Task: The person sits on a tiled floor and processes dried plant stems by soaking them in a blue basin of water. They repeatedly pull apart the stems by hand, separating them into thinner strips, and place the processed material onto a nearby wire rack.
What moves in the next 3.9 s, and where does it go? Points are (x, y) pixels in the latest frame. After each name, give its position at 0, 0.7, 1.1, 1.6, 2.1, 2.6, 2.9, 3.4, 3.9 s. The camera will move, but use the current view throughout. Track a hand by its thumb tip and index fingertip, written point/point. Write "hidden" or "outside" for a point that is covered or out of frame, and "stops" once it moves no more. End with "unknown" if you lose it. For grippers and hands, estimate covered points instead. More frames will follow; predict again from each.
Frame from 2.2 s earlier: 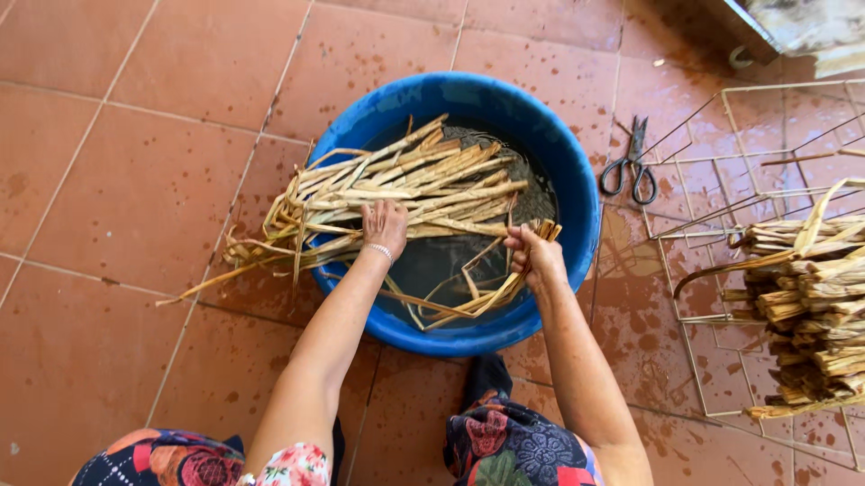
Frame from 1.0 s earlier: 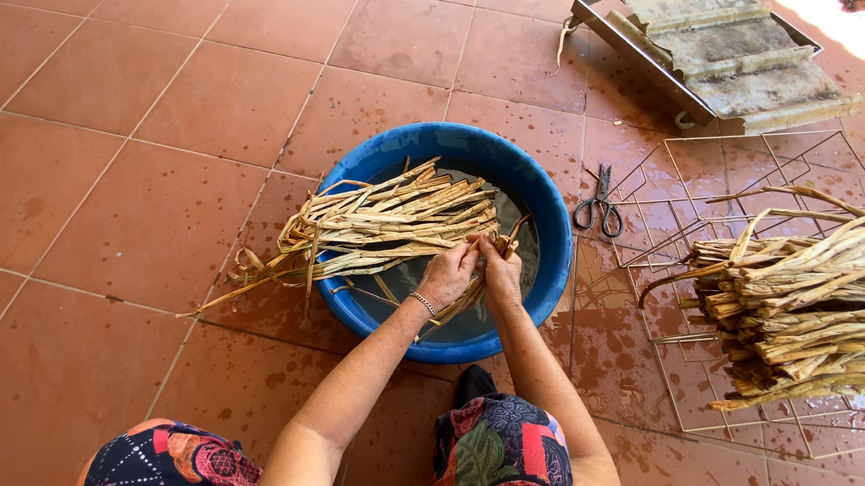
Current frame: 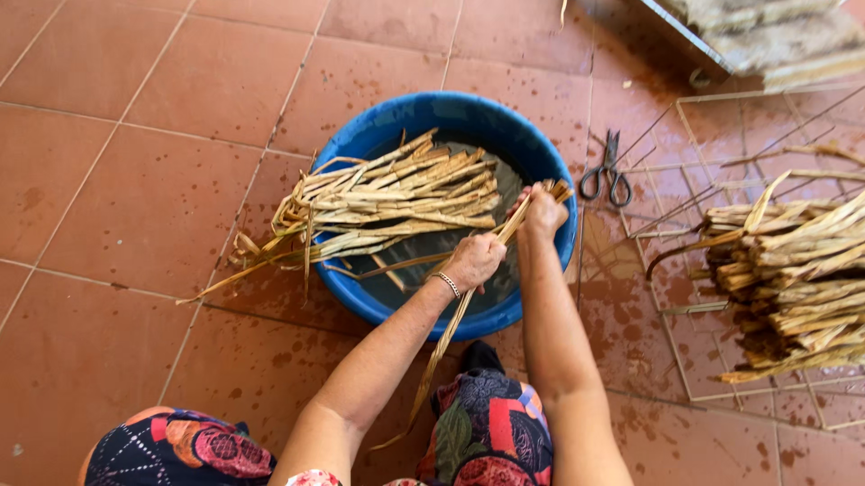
gathered bunch of dried stems: (487, 257) (515, 259) (467, 259) (453, 249) (458, 244) (446, 237) (455, 251) (459, 257) (494, 266)
left hand: (501, 245)/(498, 256) (449, 241)/(445, 249) (414, 252)/(425, 212) (384, 241)/(388, 238) (404, 209)/(400, 195) (402, 236)/(401, 222) (429, 258)/(435, 237) (437, 248)/(440, 244) (434, 231)/(435, 226)
right hand: (534, 184)/(527, 192) (524, 194)/(525, 190) (457, 255)/(447, 237) (438, 251)/(436, 240) (453, 245)/(457, 228) (447, 246)/(447, 230) (452, 257)/(452, 236) (452, 259)/(449, 238) (530, 216)/(514, 211)

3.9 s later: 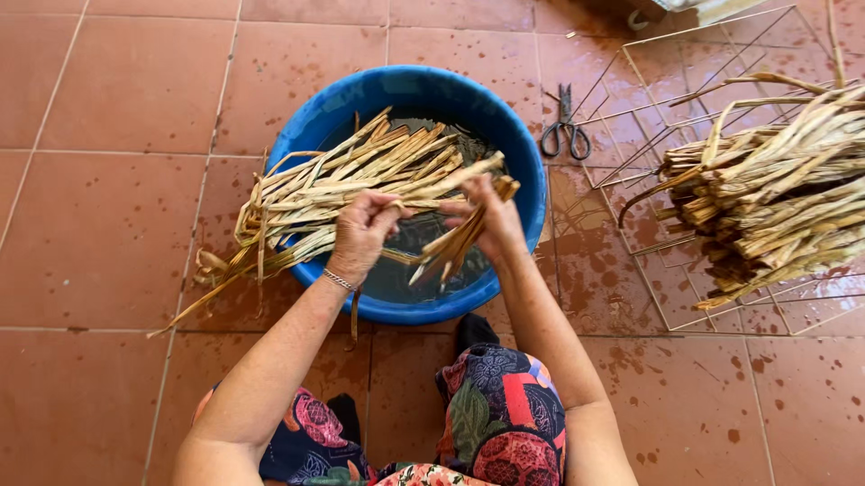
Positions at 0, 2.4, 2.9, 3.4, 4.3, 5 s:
gathered bunch of dried stems: (462, 232) (517, 170) (469, 216) (465, 232) (480, 173) (536, 174)
loose pile of dried stems: (354, 182) (354, 182) (354, 182) (356, 178) (370, 168) (370, 168)
left hand: (395, 208)/(395, 202) (342, 294)/(345, 293) (388, 278)/(390, 261) (392, 189)/(392, 186) (470, 184)/(462, 189) (382, 263)/(376, 266)

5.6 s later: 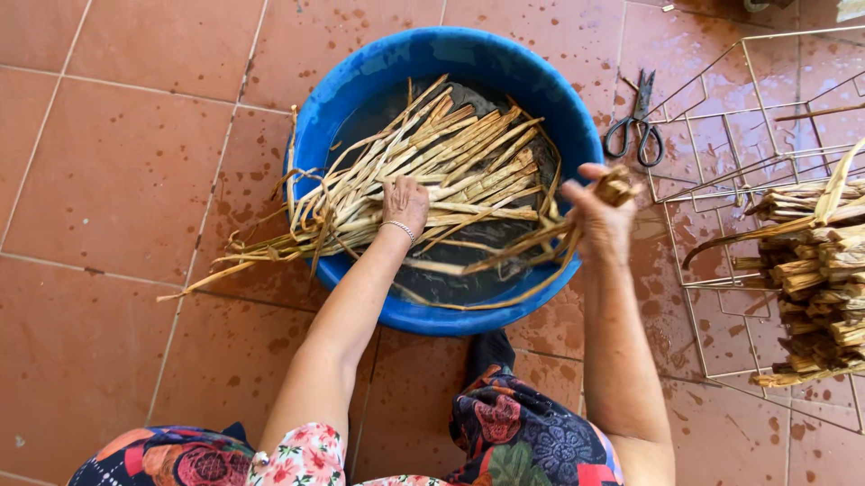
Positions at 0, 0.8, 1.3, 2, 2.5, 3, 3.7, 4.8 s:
gathered bunch of dried stems: (554, 240) (514, 230) (511, 223) (513, 221) (523, 220) (571, 194) (613, 200) hidden
loose pile of dried stems: (419, 182) (403, 189) stops
left hand: (417, 201)/(419, 195) (434, 267)/(430, 247) (491, 229)/(489, 224) (460, 219)/(463, 225) (489, 237)/(489, 254) (495, 233)/(484, 242) (415, 285)/(407, 289) (402, 270)/(405, 272)
right hand: (572, 188)/(586, 175) (556, 183)/(549, 182) (534, 181)/(533, 183) (515, 201)/(526, 171) (557, 164)/(551, 171) (659, 116)/(660, 121) unknown

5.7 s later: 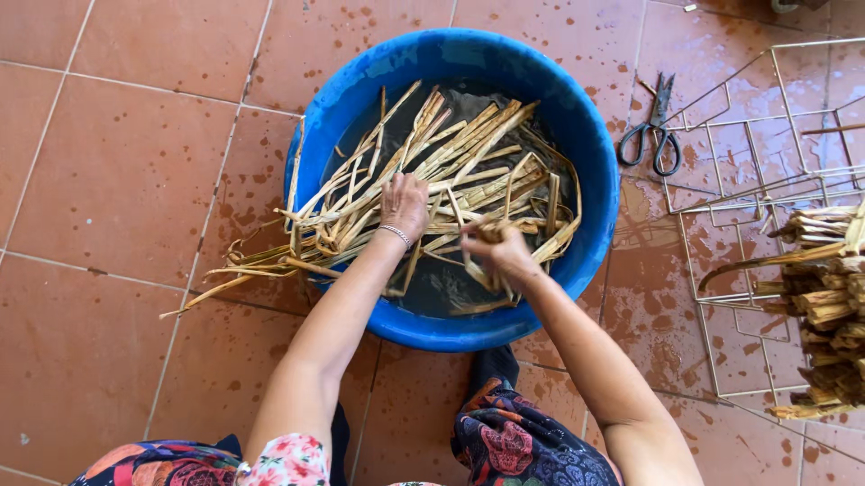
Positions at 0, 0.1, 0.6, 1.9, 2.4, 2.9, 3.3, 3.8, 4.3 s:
gathered bunch of dried stems: (520, 243) (522, 239) (539, 215) (444, 274) (459, 250) (466, 252) (462, 256) (501, 239) (487, 252)
left hand: (421, 193)/(421, 192) (430, 192)/(428, 193) (403, 241)/(407, 227) (363, 211)/(371, 203) (401, 227)/(396, 212) (426, 258)/(423, 259) (438, 266)/(442, 245) (406, 245)/(403, 230) (388, 232)/(392, 226)
right hand: (467, 245)/(468, 238) (495, 216)/(491, 212) (598, 153)/(588, 151) (448, 274)/(430, 248) (442, 250)/(437, 247) (448, 251)/(449, 247) (442, 258)/(453, 257) (486, 228)/(491, 228) (471, 250)/(471, 228)

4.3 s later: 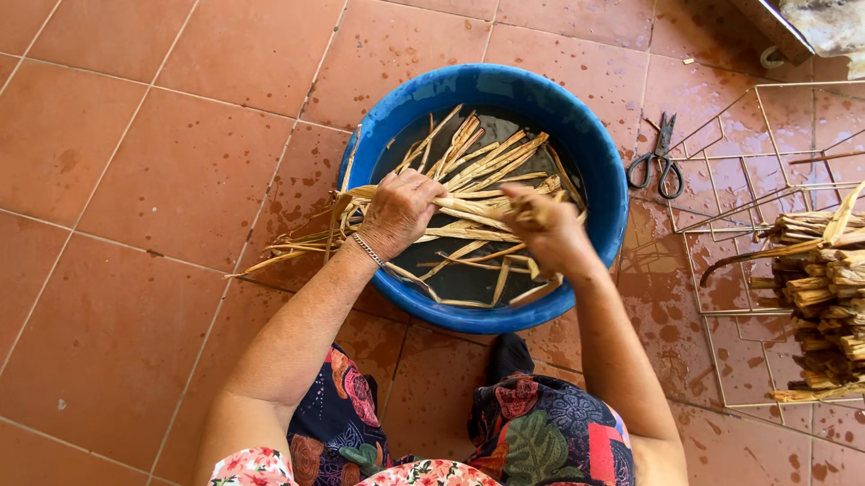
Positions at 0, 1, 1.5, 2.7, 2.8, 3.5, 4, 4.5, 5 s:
gathered bunch of dried stems: (520, 219) (505, 232) (503, 233) (509, 219) (537, 213) (549, 218) (575, 222) (531, 226) (565, 173)
left hand: (434, 202)/(439, 195) (460, 222)/(458, 219) (461, 223)/(456, 232) (460, 201)/(461, 199) (445, 187)/(448, 181) (445, 236)/(444, 243) (438, 251)/(440, 242) (522, 199)/(520, 190) (540, 185)/(536, 207)
right hand: (508, 215)/(508, 196) (490, 231)/(489, 215) (488, 230)/(490, 218) (491, 212)/(495, 200) (510, 199)/(512, 188) (633, 172)/(620, 174) (687, 170)/(664, 173) (532, 179)/(526, 169) (601, 102)/(604, 105)

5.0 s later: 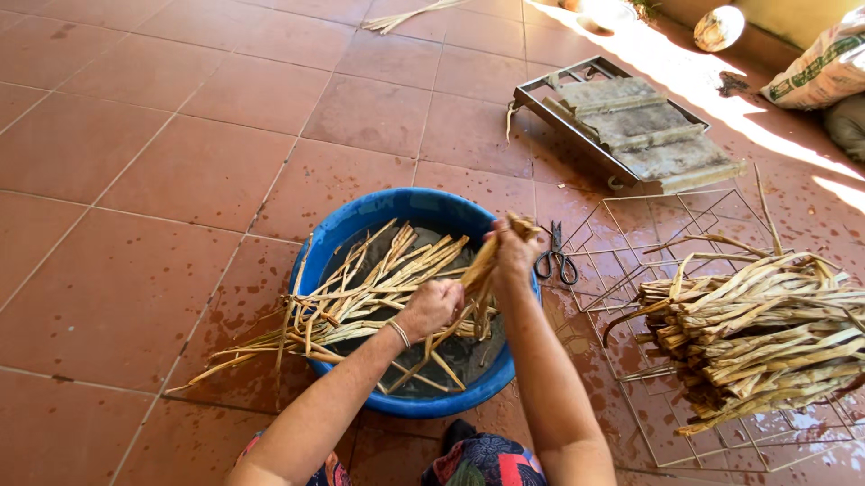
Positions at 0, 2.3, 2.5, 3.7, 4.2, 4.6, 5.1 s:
gathered bunch of dried stems: (480, 274) (527, 257) (492, 272) (476, 263) (496, 231) (552, 221) (518, 313)
loose pile of dried stems: (372, 290) (372, 290) (372, 290) (382, 258) (398, 254) stops
left hand: (461, 284)/(460, 303) (346, 341)/(352, 332) (384, 337)/(393, 321) (422, 334)/(417, 272) (502, 288)/(493, 272) (443, 259)/(436, 248) (374, 317)/(370, 304)

